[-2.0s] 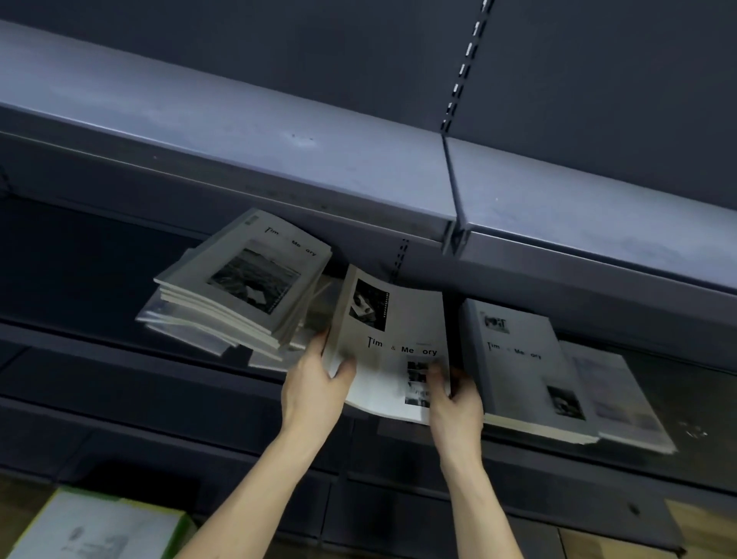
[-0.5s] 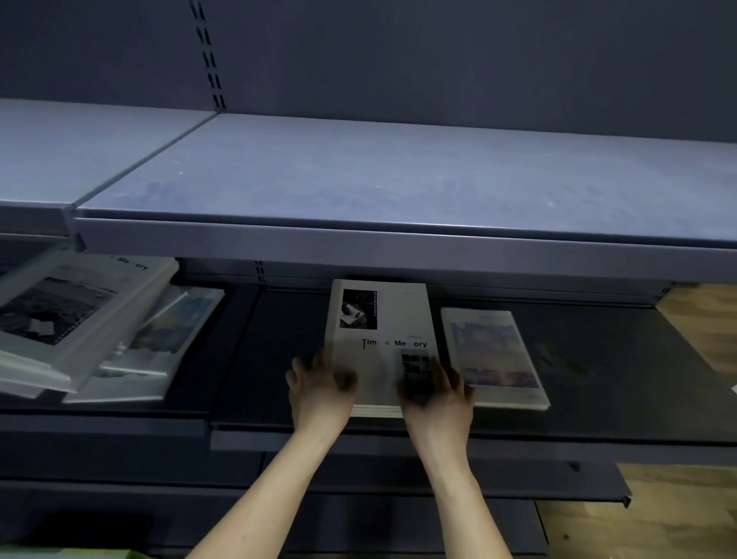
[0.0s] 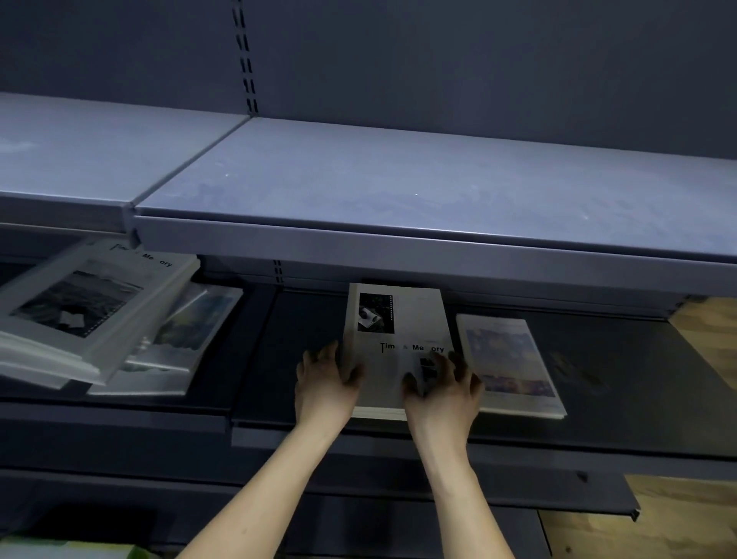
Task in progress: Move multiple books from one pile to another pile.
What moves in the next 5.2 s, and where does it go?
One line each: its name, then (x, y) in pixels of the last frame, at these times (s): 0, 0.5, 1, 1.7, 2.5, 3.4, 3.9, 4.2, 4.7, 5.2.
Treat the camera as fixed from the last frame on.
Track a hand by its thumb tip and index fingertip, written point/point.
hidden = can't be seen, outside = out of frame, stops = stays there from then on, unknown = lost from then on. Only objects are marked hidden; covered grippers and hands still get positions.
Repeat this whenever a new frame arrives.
white Time & Memory book with seascape photo: (90, 297) (90, 297) (90, 297) (100, 290) (142, 325) (321, 349) (395, 351) (399, 347) (399, 344) (414, 342)
left hand: (361, 362)/(330, 336) (235, 354)/(214, 330) (41, 364)/(26, 341) outside (55, 368)/(11, 340) (268, 373)/(238, 338) (360, 375)/(337, 337) (368, 372)/(337, 339) (369, 367)/(344, 337) (332, 355)/(316, 329)
right hand: (408, 380)/(433, 357) (270, 353)/(292, 329) (116, 359)/(141, 336) (62, 329)/(119, 311) (129, 349)/(156, 329) (328, 381)/(347, 355) (413, 375)/(446, 347) (419, 383)/(445, 358) (422, 371)/(433, 358) (376, 362)/(383, 341)

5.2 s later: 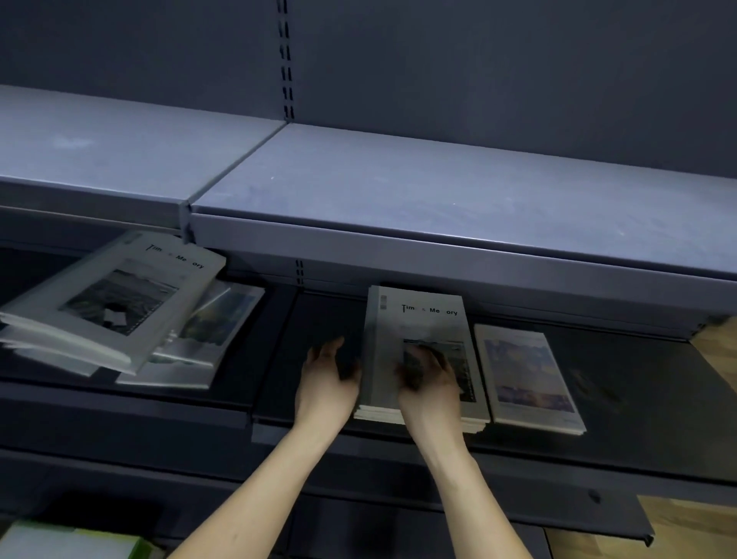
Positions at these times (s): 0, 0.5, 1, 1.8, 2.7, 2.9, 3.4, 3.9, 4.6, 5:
white Time & Memory book with seascape photo: (120, 293) (120, 293) (120, 293) (151, 292) (203, 334) (254, 336) (372, 353) (420, 346) (423, 346) (427, 341)
left hand: (355, 358)/(339, 331) (188, 348)/(184, 320) (46, 345)/(44, 315) (59, 334)/(47, 337) (119, 354)/(96, 327) (181, 352)/(157, 320) (321, 359)/(298, 327) (382, 365)/(358, 332) (385, 370)/(373, 342) (378, 370)/(361, 336)
right hand: (398, 367)/(405, 346) (221, 351)/(237, 324) (90, 345)/(129, 321) (132, 329)/(169, 313) (215, 349)/(221, 335) (269, 356)/(279, 341) (387, 378)/(403, 364) (453, 381)/(474, 355) (458, 384)/(468, 370) (437, 381)/(451, 356)

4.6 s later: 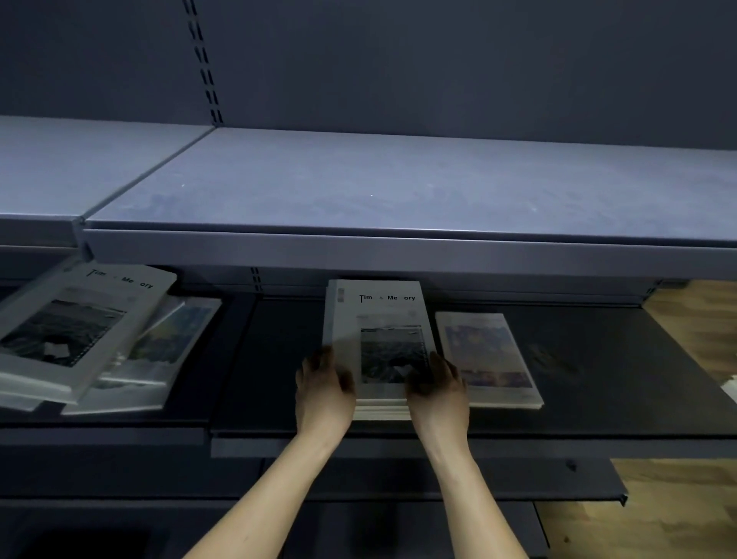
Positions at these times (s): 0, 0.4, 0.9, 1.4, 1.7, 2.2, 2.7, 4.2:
white Time & Memory book with seascape photo: (69, 318) (69, 318) (69, 318) (69, 318) (69, 318) (82, 316) (105, 325) (185, 354)
left hand: (341, 369)/(329, 341) (334, 369)/(315, 337) (211, 362)/(192, 332) (30, 382)/(28, 354) outside outside outside (93, 384)/(72, 350)
right hand: (414, 374)/(426, 359) (393, 374)/(405, 347) (247, 351)/(267, 330) (73, 370)/(111, 344) (34, 376)/(81, 353) (50, 362)/(124, 329) (92, 361)/(158, 332) (191, 376)/(200, 350)

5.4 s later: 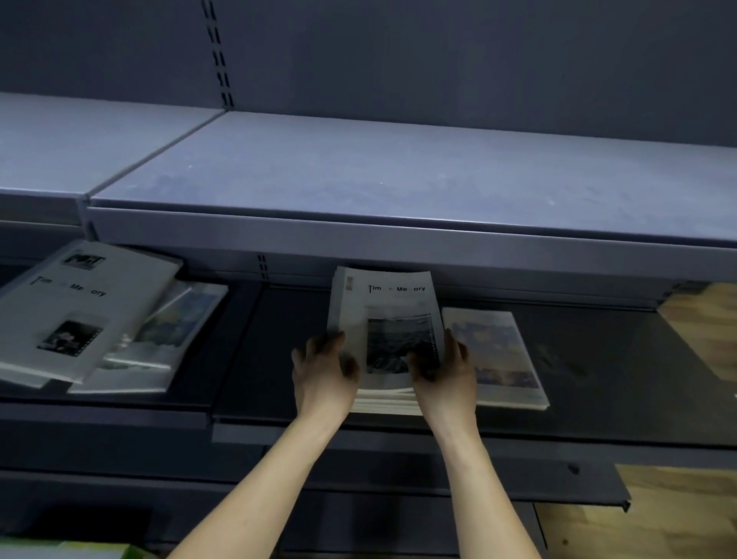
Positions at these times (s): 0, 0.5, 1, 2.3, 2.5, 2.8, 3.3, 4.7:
white Time & Memory book with POST stamp: (74, 304) (74, 304) (74, 304) (90, 304) (101, 305) (110, 314) (140, 340) (379, 330)
left hand: (345, 352)/(340, 327) (344, 356)/(340, 329) (297, 344)/(296, 318) outside outside (1, 348)/outside (28, 365)/outside (335, 347)/(308, 305)
right hand: (408, 355)/(442, 330) (404, 362)/(432, 341) (339, 346)/(351, 322) (71, 347)/(114, 339) (69, 339)/(123, 338) (99, 331)/(136, 329) (133, 350)/(143, 341) (411, 351)/(418, 342)

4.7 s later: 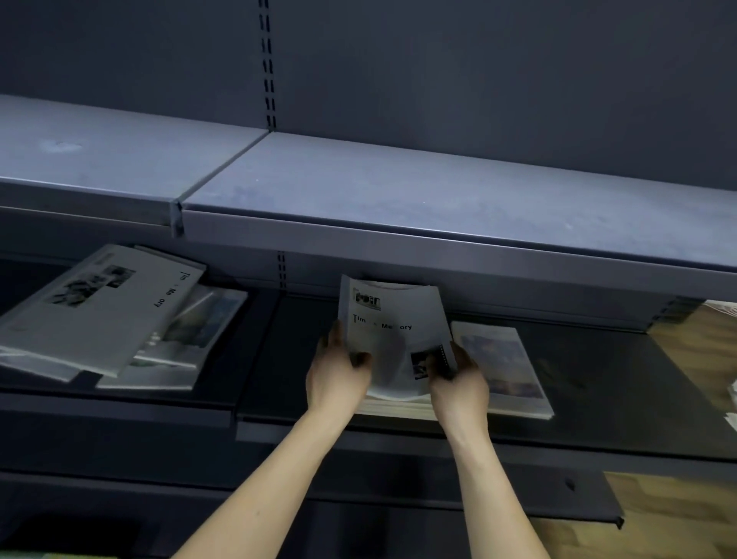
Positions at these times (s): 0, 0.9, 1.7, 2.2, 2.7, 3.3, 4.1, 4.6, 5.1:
white Time & Memory book with POST stamp: (396, 339) (401, 337) (426, 335) (426, 335) (426, 335) (426, 335) (426, 335) (426, 335) hidden
white Time & Memory book with photo collage: (94, 305) (94, 305) (94, 305) (94, 305) (118, 310) (138, 318) (243, 328) (348, 330) (397, 338)
left hand: (363, 350)/(337, 311) (377, 357)/(360, 331) (221, 351)/(209, 324) (52, 353)/(28, 322) (25, 335)/outside (19, 341)/(27, 353) (153, 331)/(150, 332) (295, 329)/(284, 329) (363, 345)/(341, 340)
right hand: (432, 357)/(437, 349) (442, 366)/(444, 354) (266, 351)/(278, 327) (126, 358)/(143, 333) (110, 346)/(139, 329) (137, 333)/(168, 317) (244, 340)/(271, 325) (372, 347)/(400, 332) (431, 355)/(455, 338)

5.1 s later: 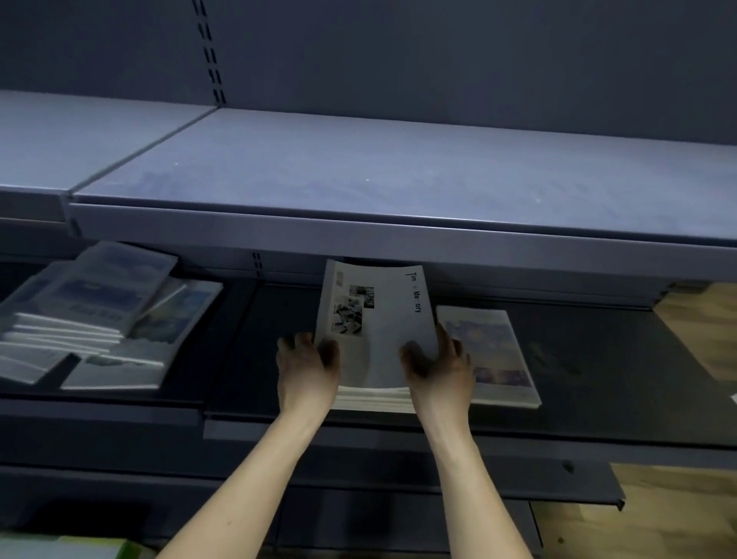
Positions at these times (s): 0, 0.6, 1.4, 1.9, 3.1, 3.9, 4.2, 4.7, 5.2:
white Time & Memory book with photo collage: (377, 326) (377, 325) (416, 325) stops
blue Fine Day book with cloud cover: (101, 286) (101, 286) (101, 286) (101, 286) (114, 296) (113, 333) (112, 333) (196, 341) (322, 335)
left hand: (330, 337)/(309, 333) (339, 340)/(315, 311) (140, 349)/(128, 327) (2, 350)/outside (47, 326)/(55, 316) (45, 333)/(29, 333) (45, 334)/(31, 327) (132, 337)/(133, 333) (279, 342)/(274, 343)
right hand: (402, 346)/(431, 326) (407, 352)/(431, 333) (198, 340)/(232, 309) (71, 350)/(118, 323) (118, 319)/(145, 314) (110, 320)/(143, 319) (104, 322)/(121, 333) (200, 349)/(205, 341) (339, 365)/(333, 341)

